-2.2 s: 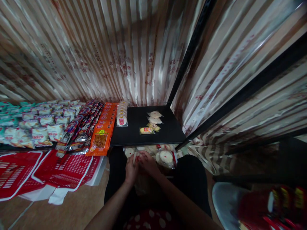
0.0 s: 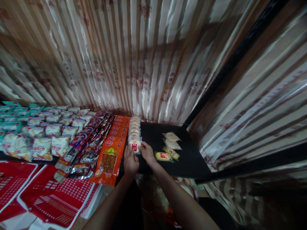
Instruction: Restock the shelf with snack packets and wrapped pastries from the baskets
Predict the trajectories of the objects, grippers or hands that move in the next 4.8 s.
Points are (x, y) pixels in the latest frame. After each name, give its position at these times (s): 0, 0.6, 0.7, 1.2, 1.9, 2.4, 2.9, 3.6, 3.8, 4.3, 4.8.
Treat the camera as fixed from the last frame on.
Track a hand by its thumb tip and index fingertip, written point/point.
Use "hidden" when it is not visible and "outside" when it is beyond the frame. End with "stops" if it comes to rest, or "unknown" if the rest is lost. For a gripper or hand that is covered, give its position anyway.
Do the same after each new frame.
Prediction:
round rice cracker packet with red label: hidden hidden hidden hidden (154, 193) (152, 192) (149, 190) (140, 177) (138, 181) (136, 157) (135, 151)
left hand: (135, 157)/(136, 148) (136, 159)/(136, 147) (136, 160)/(137, 150) (153, 203)/(153, 194) (152, 195)/(151, 188) (152, 190)/(151, 186) (151, 193)/(148, 184) (139, 181)/(139, 175) (136, 183)/(137, 178) (131, 162)/(130, 151) (132, 162)/(135, 154)
right hand: (139, 147)/(138, 143) (140, 147)/(141, 144) (142, 151)/(142, 147) (159, 195)/(155, 188) (158, 192)/(152, 185) (155, 193)/(152, 183) (153, 193)/(154, 191) (148, 182)/(151, 177) (146, 179)/(147, 166) (139, 159)/(139, 158) (140, 153)/(140, 153)

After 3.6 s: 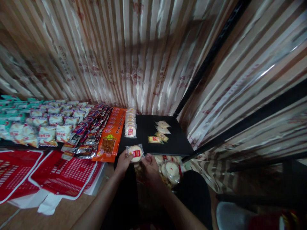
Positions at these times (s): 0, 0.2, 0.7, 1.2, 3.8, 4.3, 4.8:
round rice cracker packet with red label: (135, 153) (134, 155) (133, 140) (132, 136) (130, 132) stops
left hand: (135, 154)/(134, 152) (132, 156)/(133, 153) (128, 143)/(127, 134) (129, 144)/(132, 138) (130, 137)/(131, 132) stops
right hand: (142, 157)/(145, 154) (140, 154)/(141, 145) (135, 141)/(135, 141) (136, 137)/(136, 137) (138, 115)/(137, 114) unknown

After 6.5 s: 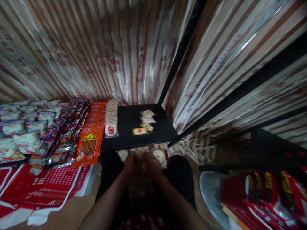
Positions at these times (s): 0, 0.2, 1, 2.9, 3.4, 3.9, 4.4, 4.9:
round rice cracker packet with red label: (139, 160) (137, 162) (124, 154) (111, 134) stops
round rice cracker packet with red label: (123, 155) (123, 155) (123, 155) (123, 155) (124, 156) (126, 157) (128, 158) (118, 150)
left hand: (136, 152)/(139, 154) (133, 153)/(137, 157) (121, 149)/(120, 151) (130, 159)/(131, 156) unknown
right hand: (146, 160)/(142, 159) (144, 165)/(141, 166) (127, 155)/(129, 155) (129, 158)/(127, 159) unknown

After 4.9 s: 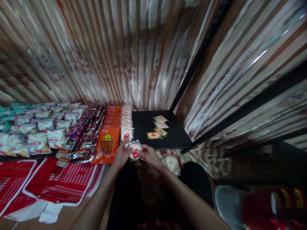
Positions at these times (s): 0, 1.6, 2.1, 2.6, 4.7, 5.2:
round rice cracker packet with red label: (134, 151) (127, 141) stops
round rice cracker packet with red label: (172, 163) (167, 160) (167, 164) (166, 158) (137, 111) (137, 111)
left hand: (130, 149)/(129, 141) (164, 166)/(165, 161) (162, 159)/(164, 158) (160, 159)/(157, 157) (155, 129)/(159, 127) (169, 169)/(171, 166)
right hand: (137, 151)/(138, 151) (168, 166)/(166, 160) (165, 167)/(162, 162) (170, 154)/(167, 154) (163, 125)/(162, 124) (180, 161)/(179, 157)

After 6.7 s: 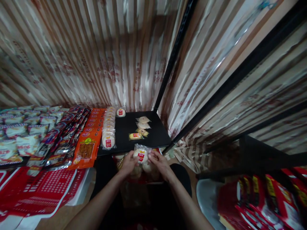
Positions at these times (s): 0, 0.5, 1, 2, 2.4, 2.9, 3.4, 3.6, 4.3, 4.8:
round rice cracker packet with red label: (141, 155) (132, 129) (124, 118) (121, 114) stops
round rice cracker packet with red label: hidden hidden hidden hidden hidden hidden (150, 163) (148, 162) (139, 148) (128, 130)
left hand: (139, 157)/(139, 156) (127, 133)/(124, 127) (124, 123)/(122, 118) (125, 122)/(125, 117) (144, 144)/(150, 142) unknown
right hand: (148, 156)/(147, 153) (136, 127)/(135, 126) (127, 116)/(126, 115) (130, 115)/(129, 113) (158, 140)/(158, 138) (151, 157)/(151, 150) (154, 161)/(152, 155) (154, 163)/(151, 158) (141, 150)/(142, 148) (131, 131)/(130, 131)

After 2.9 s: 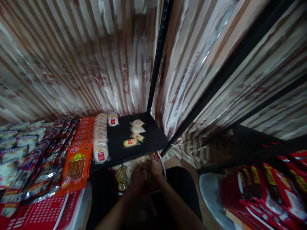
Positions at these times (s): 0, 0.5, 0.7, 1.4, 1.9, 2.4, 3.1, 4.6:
round rice cracker packet with red label: hidden (149, 170) (147, 170) (135, 157) (121, 138) (117, 130) (114, 122) (113, 124)
right hand: (150, 163)/(149, 155) (153, 167)/(150, 161) (153, 170)/(149, 165) (137, 160)/(138, 157) (124, 139)/(123, 139) (121, 131)/(120, 129) (118, 124)/(118, 122) (150, 181)/(153, 171)

